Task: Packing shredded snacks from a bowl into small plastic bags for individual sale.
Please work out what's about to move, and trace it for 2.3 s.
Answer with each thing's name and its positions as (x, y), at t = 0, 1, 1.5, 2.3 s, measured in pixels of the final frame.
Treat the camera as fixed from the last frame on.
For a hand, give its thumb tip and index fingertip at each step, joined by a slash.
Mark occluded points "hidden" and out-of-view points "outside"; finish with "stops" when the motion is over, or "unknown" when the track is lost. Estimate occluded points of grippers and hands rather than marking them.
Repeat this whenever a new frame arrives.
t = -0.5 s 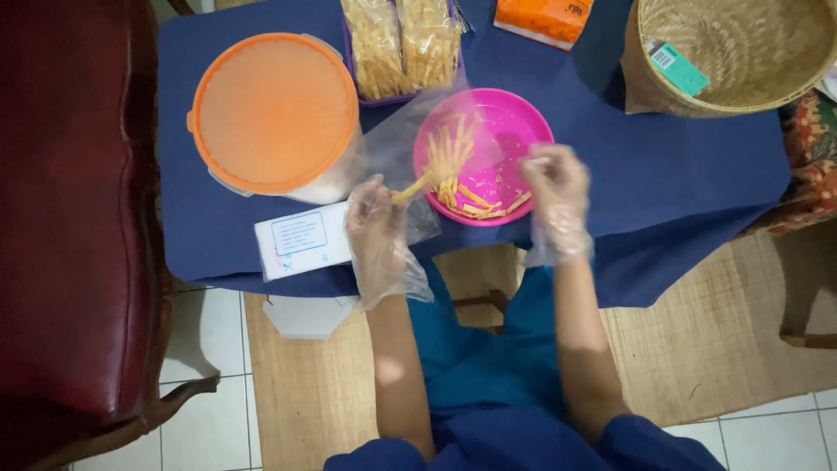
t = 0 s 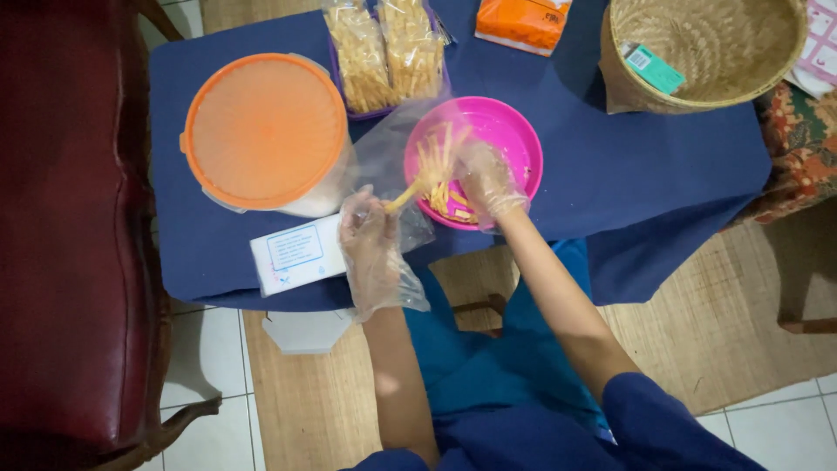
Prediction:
clear plastic bag with snack sticks: (408, 157) (463, 160) (500, 186) (482, 182)
long curved yellow snack stick: (519, 195) (572, 157) (535, 195) (491, 187)
left hand: (380, 204)/(369, 195) (435, 200)/(412, 188) (464, 206)/(435, 185) (461, 195)/(438, 190)
right hand: (467, 178)/(469, 167) (591, 167)/(613, 163) (559, 191)/(581, 192) (533, 212)/(517, 194)

